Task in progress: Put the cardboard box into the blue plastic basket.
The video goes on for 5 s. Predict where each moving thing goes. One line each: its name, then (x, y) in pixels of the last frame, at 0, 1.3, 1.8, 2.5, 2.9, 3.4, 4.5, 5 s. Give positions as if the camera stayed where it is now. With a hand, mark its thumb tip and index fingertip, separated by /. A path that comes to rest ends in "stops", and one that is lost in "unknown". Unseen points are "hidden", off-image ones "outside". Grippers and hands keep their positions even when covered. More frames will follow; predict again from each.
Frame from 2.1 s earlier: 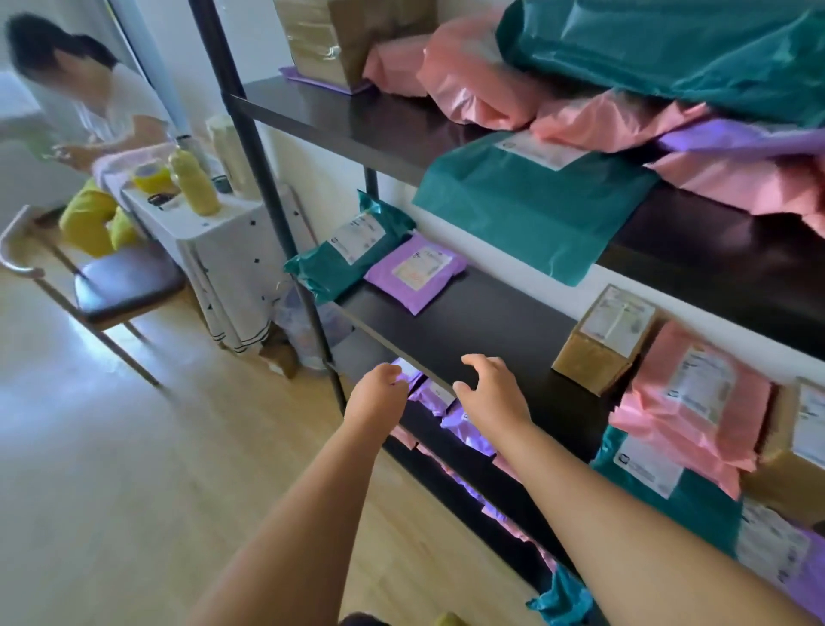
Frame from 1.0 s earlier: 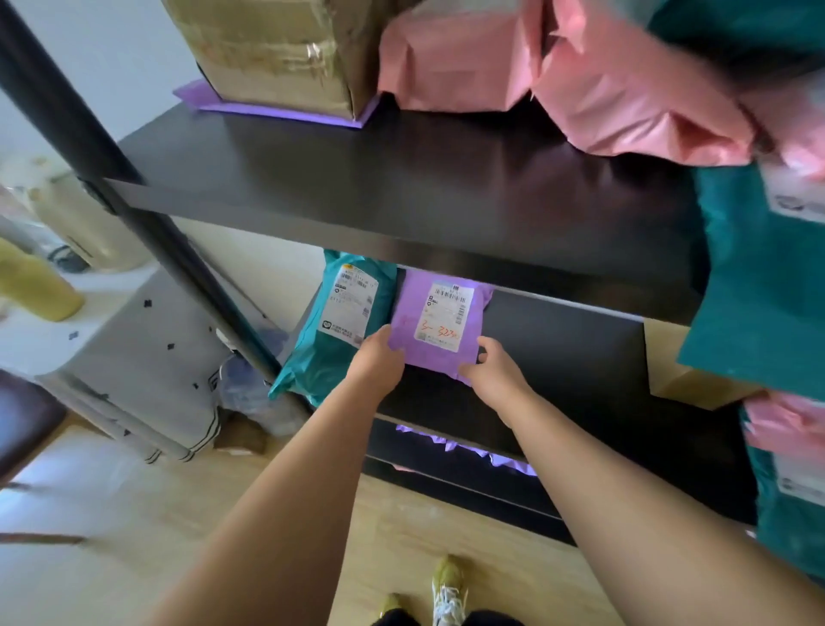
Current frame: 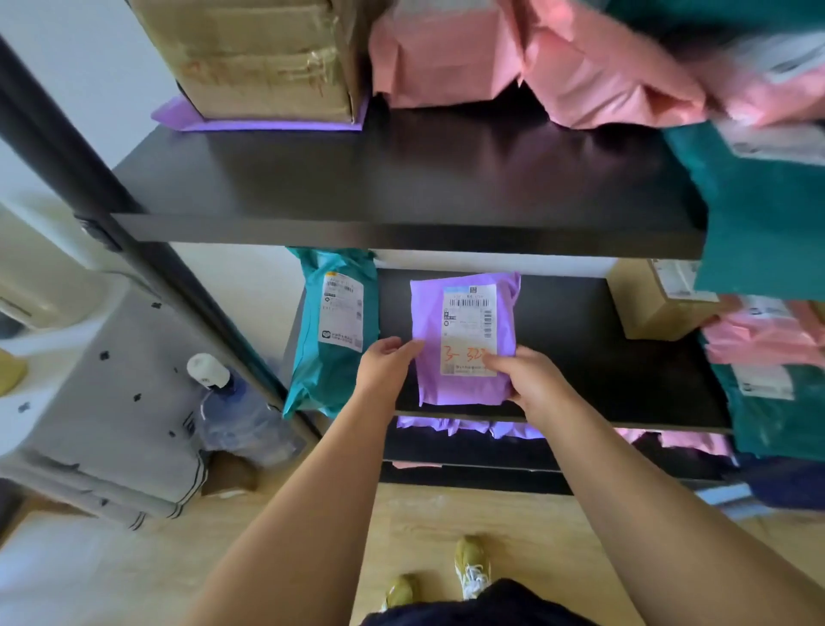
purple mailer with orange writing on its label: (464, 338) (578, 343) (589, 322) (578, 308) stops
green plastic package: (333, 329) (333, 329) (333, 329) (333, 329) (341, 329) (339, 330) (476, 361) (477, 361)
left hand: (422, 340)/(408, 340) (545, 368)/(521, 361) (548, 346)/(541, 337) (431, 332)/(432, 316) (333, 330)/(311, 315) (317, 338)/(322, 338) (445, 340)/(454, 369) (458, 342)/(460, 351)
right hand: (481, 359)/(481, 353) (594, 375)/(596, 374) (601, 335)/(606, 334) (531, 338)/(539, 333) (401, 354)/(411, 344) (398, 363)/(409, 353) (516, 387)/(501, 368) (514, 384)/(496, 362)

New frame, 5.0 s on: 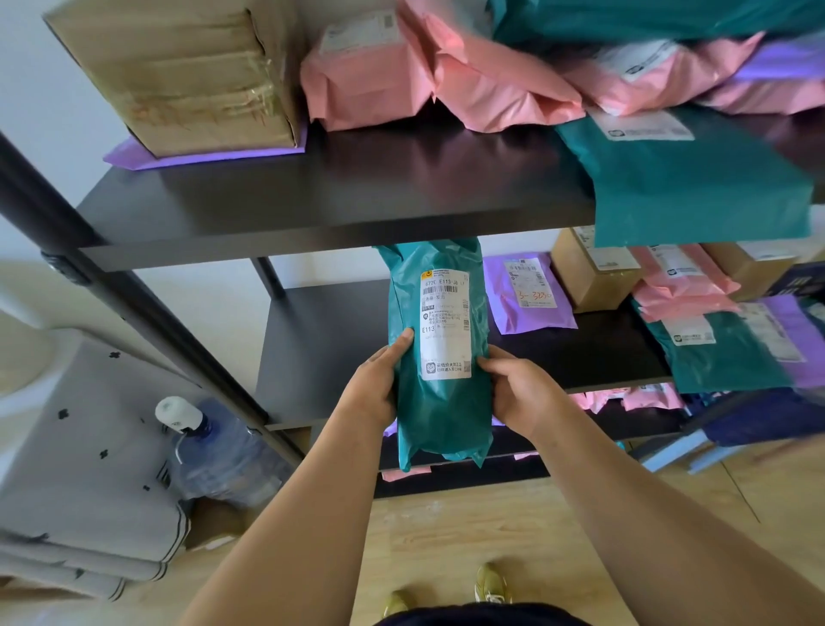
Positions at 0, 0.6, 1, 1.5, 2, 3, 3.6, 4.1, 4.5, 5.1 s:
green plastic package: (441, 348) (431, 347) (448, 348) (439, 324) (436, 324) (429, 301) stops
cardboard box with handwritten sticker: (187, 75) (187, 75) (187, 75) (187, 75) (187, 75) (187, 75) (187, 75) (187, 75) (187, 75) (221, 57)
left hand: (421, 334)/(426, 345) (415, 342)/(419, 359) (443, 357)/(444, 362) (449, 337)/(430, 341) (442, 346)/(433, 341) (458, 266)/(459, 254) (580, 126)/(586, 87) outside outside outside
right hand: (477, 364)/(459, 346) (461, 374)/(459, 372) (478, 368)/(480, 381) (477, 360)/(482, 361) (487, 366)/(489, 360) (525, 310)/(514, 258) (725, 190)/(710, 86) outside outside outside/(233, 3)

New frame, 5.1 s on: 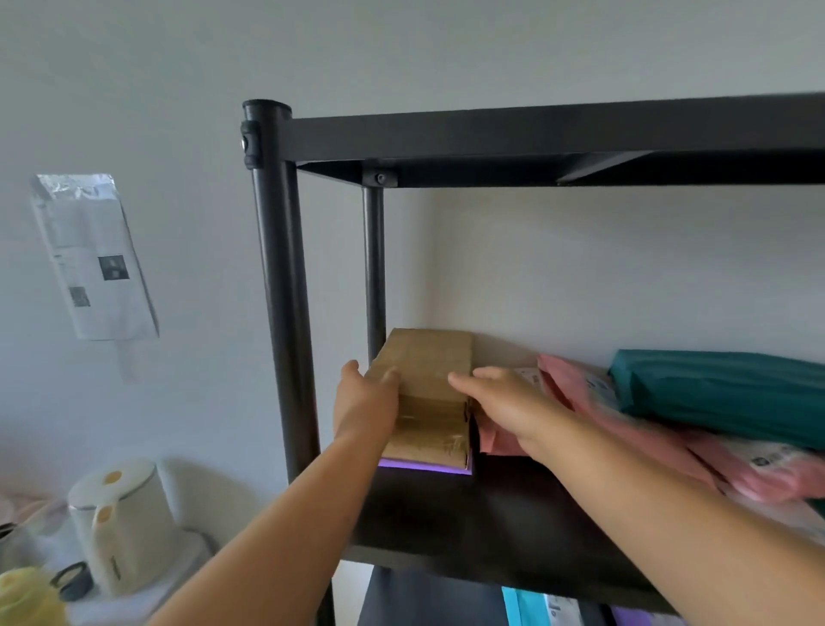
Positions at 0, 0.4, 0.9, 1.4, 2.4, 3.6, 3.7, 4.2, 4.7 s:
cardboard box with handwritten sticker: (424, 394) (424, 390) (490, 342) (566, 359) (574, 369) (569, 375) (563, 369) (580, 350) (584, 350)
left hand: (389, 372)/(357, 356) (391, 365)/(383, 358) (442, 309)/(424, 320) (528, 350)/(514, 342) (518, 319)/(527, 327) (542, 369)/(543, 360) (538, 368)/(533, 350) (547, 352)/(541, 322) (550, 352)/(545, 324)
right hand: (446, 376)/(455, 393) (446, 382)/(449, 394) (534, 335)/(525, 318) (631, 388)/(611, 361) (626, 379)/(592, 374) (651, 395)/(610, 383) (651, 390)/(616, 384) (634, 429)/(616, 374) (646, 411)/(620, 377)

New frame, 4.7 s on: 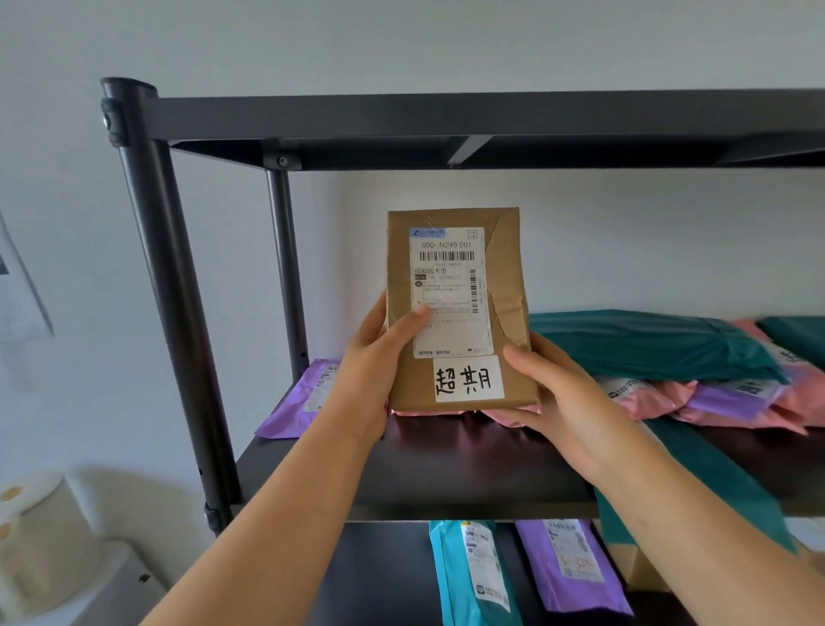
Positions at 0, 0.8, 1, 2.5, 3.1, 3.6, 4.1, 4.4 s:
cardboard box with handwritten sticker: (459, 310) outside outside outside outside outside outside outside
left hand: (428, 312)/(427, 290) (806, 424)/(719, 368) outside outside outside outside outside outside
right hand: (503, 355)/(491, 331) outside outside outside outside outside outside outside

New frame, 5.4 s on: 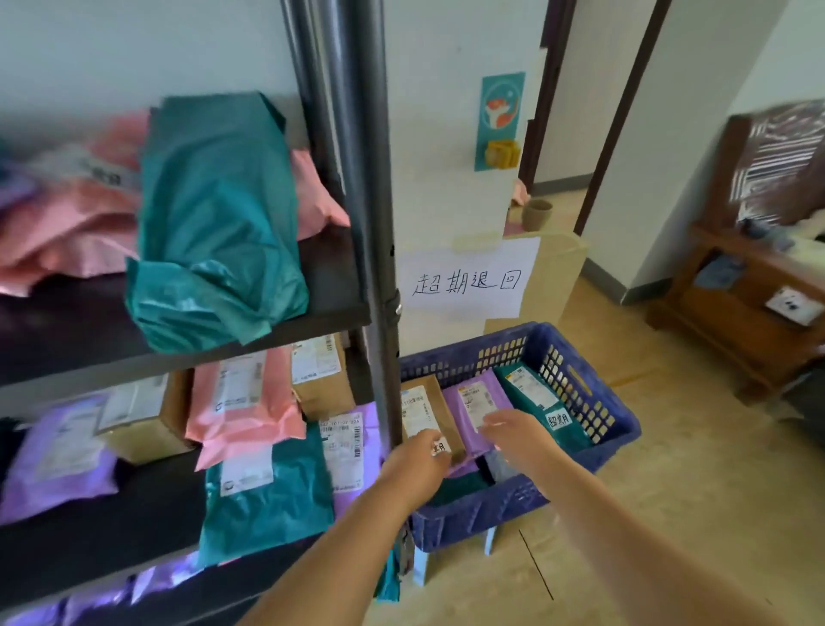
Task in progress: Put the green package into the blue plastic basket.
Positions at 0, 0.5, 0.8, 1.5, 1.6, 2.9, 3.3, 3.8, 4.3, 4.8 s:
left hand: (449, 447)/(440, 429) (253, 478)/(268, 455) outside unknown
right hand: (485, 426)/(485, 422) (335, 487)/(323, 449) outside unknown

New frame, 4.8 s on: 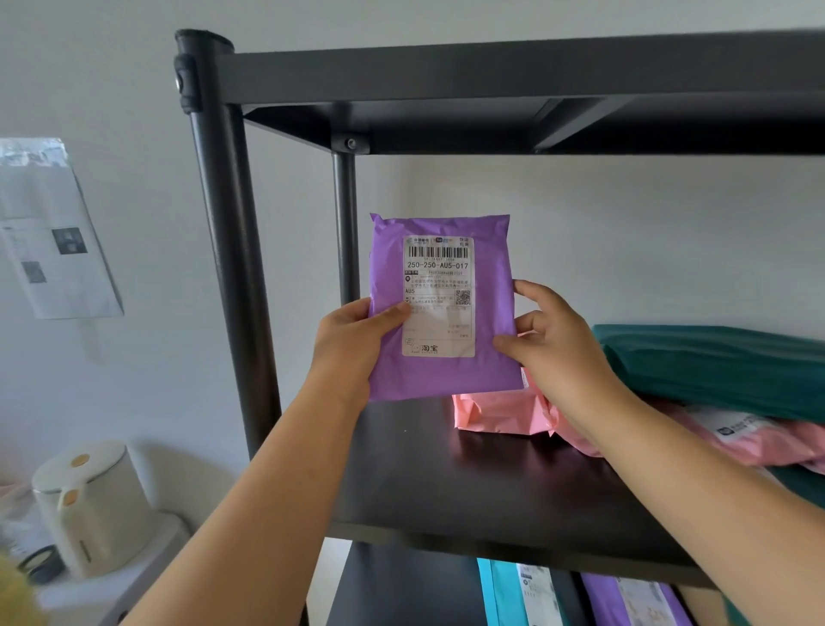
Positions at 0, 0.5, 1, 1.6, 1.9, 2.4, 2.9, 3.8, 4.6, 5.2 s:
flat purple mailer with white label: (441, 306) (425, 327) (398, 378) (402, 387) (409, 392) stops
small pink package with white label: (490, 382) (490, 382) (490, 382) (490, 382) (490, 382) (493, 386) (497, 372) (479, 306) (440, 327) (400, 368)
left hand: (410, 308)/(408, 311) (386, 342)/(352, 326) (345, 394)/(354, 370) (358, 398)/(366, 373) (427, 365)/(426, 351) (462, 376)/(455, 392) (475, 354)/(474, 360) (453, 314)/(444, 315) (421, 324)/(419, 332) (368, 371)/(362, 356)
right hand: (492, 333)/(508, 280) (470, 346)/(483, 304) (427, 389)/(429, 385) (433, 369)/(433, 365) (494, 354)/(496, 349) (512, 394)/(513, 377) (516, 390)/(518, 380) (503, 320)/(499, 306) (467, 335)/(461, 333) (417, 374)/(412, 374)

